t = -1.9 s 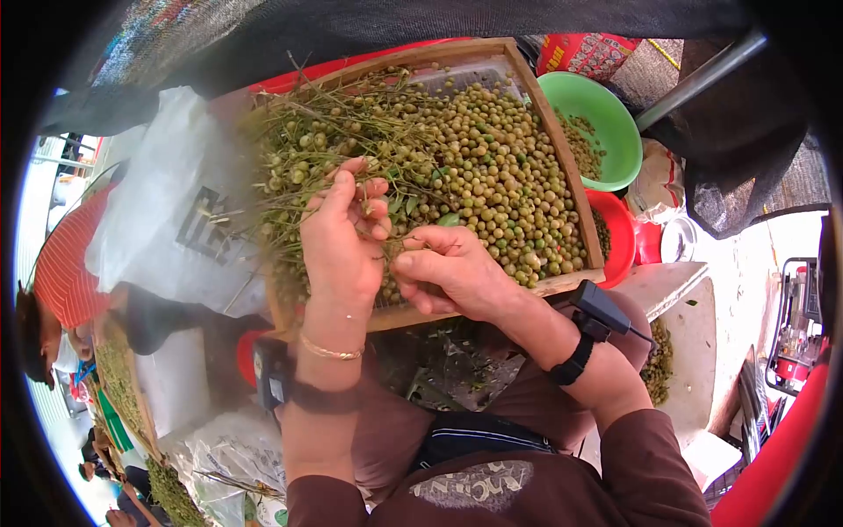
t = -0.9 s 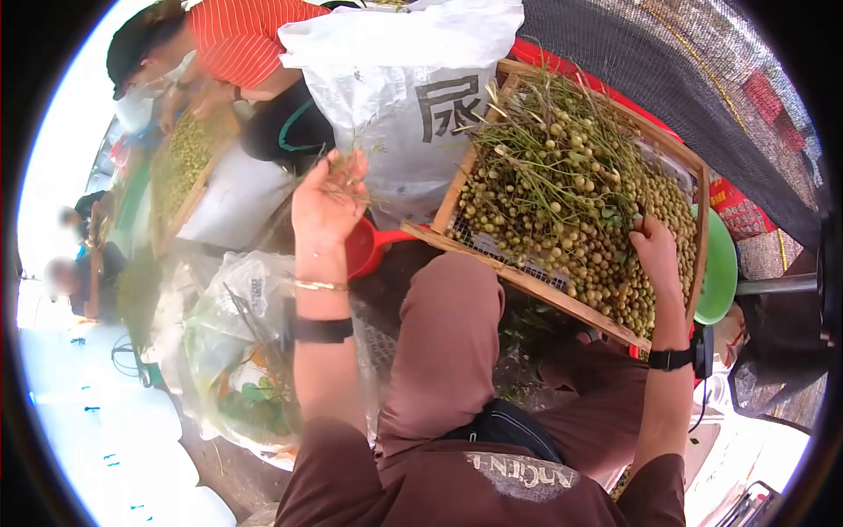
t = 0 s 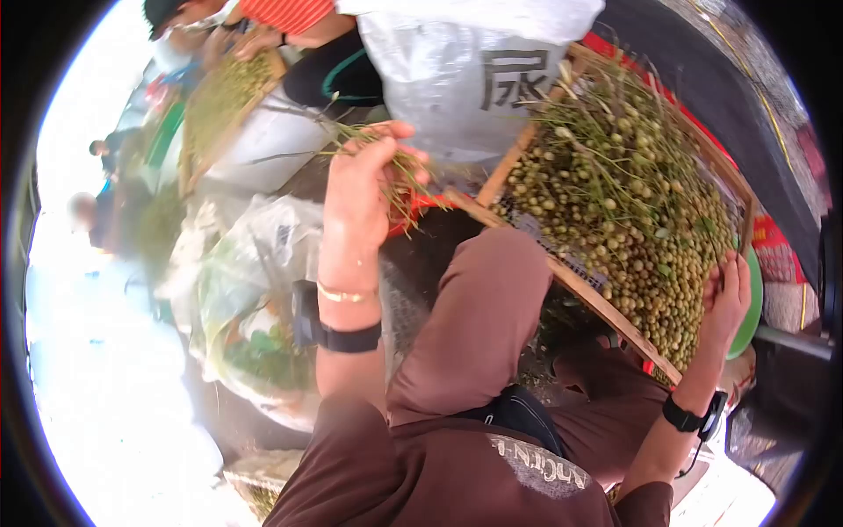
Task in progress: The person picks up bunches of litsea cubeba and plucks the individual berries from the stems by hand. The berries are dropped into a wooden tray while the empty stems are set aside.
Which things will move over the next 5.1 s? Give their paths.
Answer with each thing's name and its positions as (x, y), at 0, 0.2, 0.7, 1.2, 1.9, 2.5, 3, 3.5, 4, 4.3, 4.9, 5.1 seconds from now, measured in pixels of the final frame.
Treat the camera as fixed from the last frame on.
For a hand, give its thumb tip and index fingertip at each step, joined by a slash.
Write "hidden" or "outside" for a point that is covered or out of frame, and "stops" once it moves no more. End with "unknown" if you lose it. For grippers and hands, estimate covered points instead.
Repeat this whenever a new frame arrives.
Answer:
bunch of thin stripped green stems: (375, 155) (279, 310) (290, 311) stops
short berry sprig with dark green leaf: hidden hidden (718, 249) (728, 262) (694, 230) (691, 241) (691, 219) (694, 230) (697, 215) (688, 204) (680, 209) (678, 213)
left hand: (371, 140)/(385, 127) (264, 264)/(266, 247) (239, 341)/(214, 294) (731, 325)/(728, 274) (727, 226)/(714, 237) (725, 258)/(715, 258) (714, 219)/(711, 223) (718, 225)/(721, 233) (724, 211)/(733, 227) (731, 202)/(737, 209) (726, 212)/(726, 212) (714, 195)/(721, 207)
right hand: (733, 261)/(727, 250) (732, 263)/(727, 251) (748, 279)/(739, 267) (767, 292)/(750, 289) (725, 277)/(732, 264) (727, 246)/(725, 252) (701, 276)/(710, 263) (701, 273)/(709, 270) (704, 293)/(707, 290) (742, 299)/(741, 292) (752, 306)/(751, 295) (794, 310)/(799, 301)

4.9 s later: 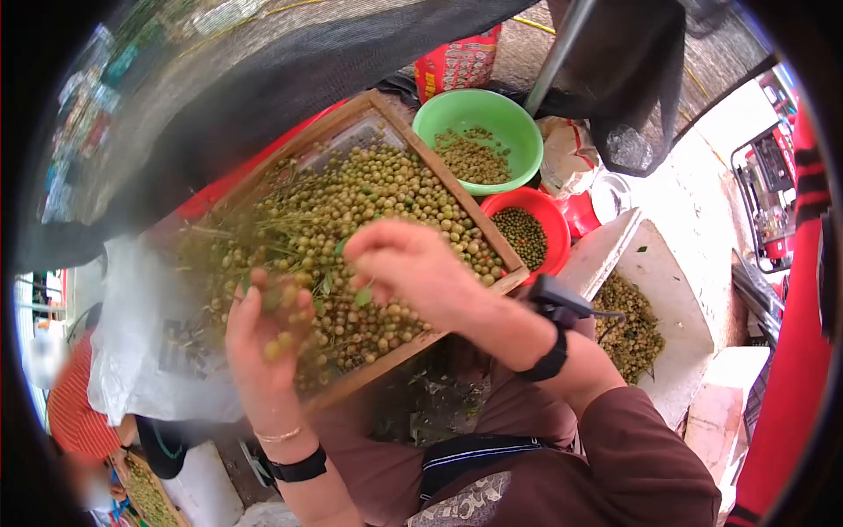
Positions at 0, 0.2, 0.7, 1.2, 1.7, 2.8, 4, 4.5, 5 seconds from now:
short berry sprig with dark green leaf: (270, 306) (272, 306) (296, 299) (278, 299) (306, 299) (289, 304) (282, 307) (268, 315) (277, 313)
left hand: (250, 291)/(259, 277) (242, 289)/(259, 276) (286, 286)/(292, 281) (291, 286)/(285, 279) (310, 279)/(303, 275) (283, 281)/(280, 276) (277, 285)/(272, 275) (256, 288)/(248, 283) (265, 287)/(257, 281)
right hand: (366, 261)/(356, 255) (440, 123)/(440, 100) (326, 279)/(321, 279) (346, 299)/(355, 311) (333, 291)/(340, 290) (325, 301)/(330, 304) (333, 347)/(344, 350) (328, 309)/(328, 317) (319, 324)/(322, 333)

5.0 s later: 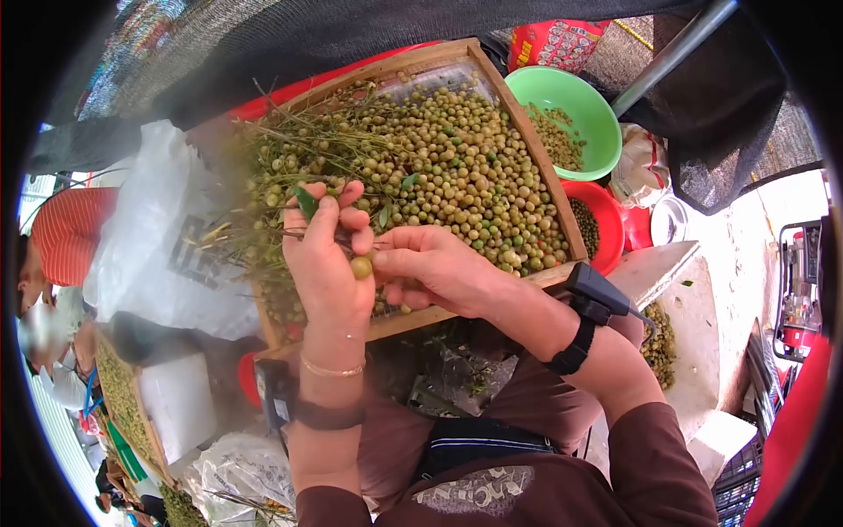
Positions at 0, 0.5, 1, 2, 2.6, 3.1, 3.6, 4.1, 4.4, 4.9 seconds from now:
short berry sprig with dark green leaf: (332, 231) (321, 231) (346, 226) (253, 295) (346, 322) (273, 323) (220, 525) hidden hidden hidden
left hand: (326, 197)/(317, 188) (316, 198)/(311, 185) (353, 202)/(350, 191) (250, 287)/(252, 272) (356, 315)/(345, 318) (286, 315)/(297, 308) (215, 504)/(215, 495) (285, 491)/(281, 490) (287, 499)/(286, 501) (280, 513)/(284, 520)
right hand: (378, 256)/(377, 268) (377, 248)/(374, 263) (385, 256)/(383, 264) (379, 302)/(363, 284) (366, 333)/(354, 327) (375, 295)/(360, 288) (431, 105)/(420, 108) (465, 153)/(454, 117) (456, 159)/(445, 124) (415, 94)/(405, 72)

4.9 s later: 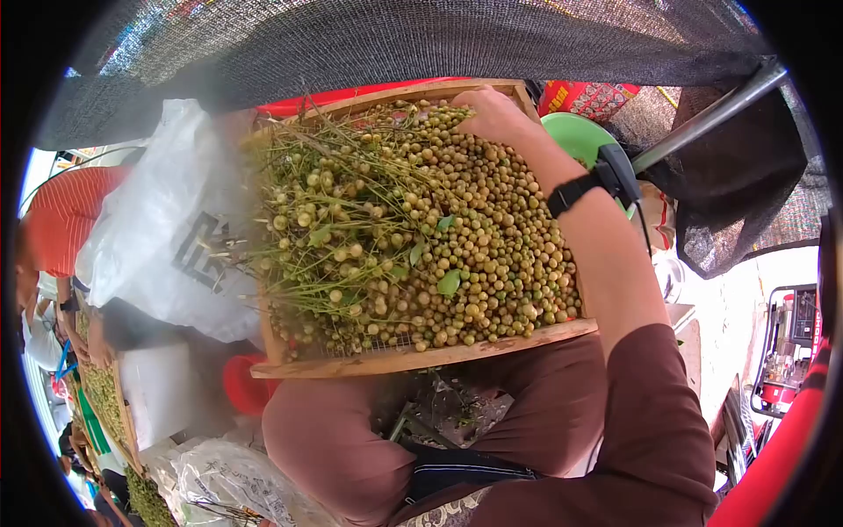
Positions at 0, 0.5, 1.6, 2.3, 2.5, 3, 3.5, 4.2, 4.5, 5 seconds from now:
berry bunch with long pale stem: hidden hidden (358, 168) (358, 168) (367, 160) (480, 105) (364, 193) (378, 196) (355, 201) (352, 213)
berry sprig with long dark brown stem: hidden hidden hidden (337, 161) (359, 154) (483, 78) (370, 169) (418, 172) (442, 165) (484, 144)
left hand: (262, 524)/outside outside (344, 238)/(337, 199) (332, 259)/(330, 253) (331, 261)/(330, 254) (335, 254)/(331, 238) (321, 198)/(344, 193) (334, 184)/(364, 185) (299, 180)/(345, 189) (297, 195)/(332, 195)
right hand: (463, 130)/(455, 104) (498, 180)/(492, 166) (469, 402)/(464, 394) (362, 188)/(372, 156) (383, 182)/(389, 149) (465, 113)/(444, 78) (373, 233)/(335, 198) (355, 194)/(354, 192) (384, 191)/(389, 195) (401, 157)/(393, 133)

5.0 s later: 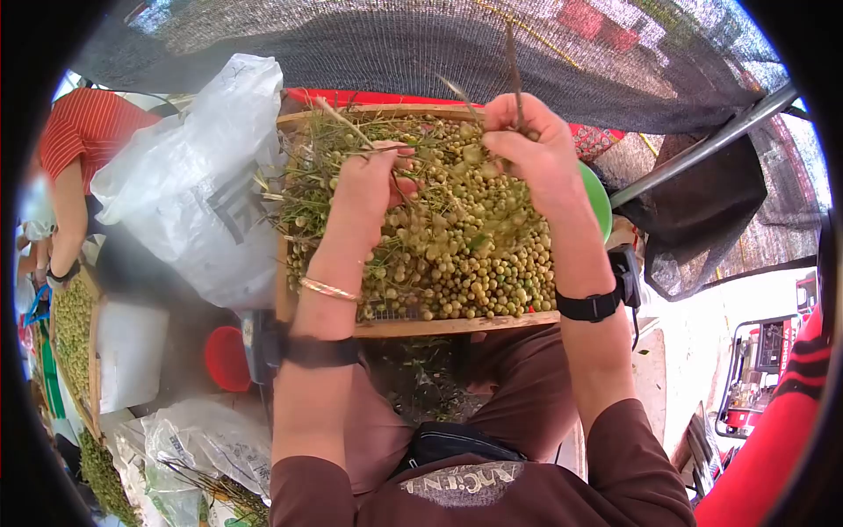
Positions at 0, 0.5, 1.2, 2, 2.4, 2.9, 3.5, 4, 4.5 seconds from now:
berry bunch with long pale stem: (398, 187) (339, 178) (361, 177) (418, 198) (421, 209) (428, 232) (451, 236) stops
berry sprig with long dark brown stem: (516, 148) (473, 146) (435, 138) stops
left hand: (392, 147)/(411, 157) (264, 142)/(299, 135) (323, 142)/(357, 137) (401, 137)/(438, 147) (444, 121)/(483, 142) (456, 173)/(476, 193) (494, 197)/(491, 205) (495, 206)/(501, 211) (509, 213)/(505, 213)
right hand: (491, 133)/(487, 119) (453, 115)/(446, 107) (402, 191)/(404, 181) (481, 211)/(462, 218) (511, 212)/(509, 219) (486, 217)/(479, 219) (490, 224)/(489, 227) (498, 211)/(497, 217) (519, 195)/(514, 205)

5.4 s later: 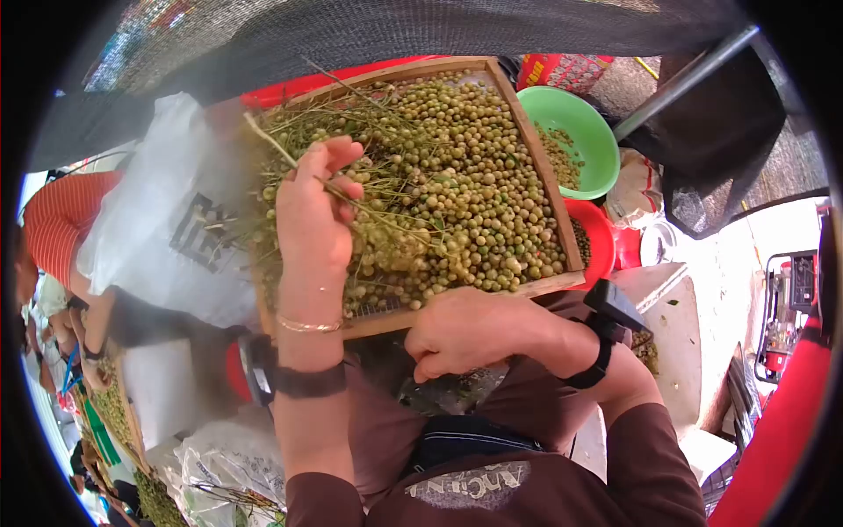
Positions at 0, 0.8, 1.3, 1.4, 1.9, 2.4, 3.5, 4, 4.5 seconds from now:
berry bunch with long pale stem: (356, 207) (345, 202) (386, 193) (391, 196) (364, 202) (329, 208) (365, 193) (398, 190) (397, 197)
left hand: (321, 150)/(344, 146) (310, 149)/(338, 151) (379, 165)/(386, 166) (390, 174)/(396, 172) (351, 154)/(376, 162) (307, 155)/(331, 154) (320, 142)/(346, 146) (410, 160)/(419, 167) (366, 163)/(391, 155)
right hand: (440, 365)/(436, 363) (512, 163)/(513, 162) (519, 151)/(522, 154) (520, 149)/(523, 151) (486, 329)/(478, 329) (512, 229)/(494, 216) (409, 223)/(416, 192) (403, 224)/(408, 193) (452, 194)/(435, 173)

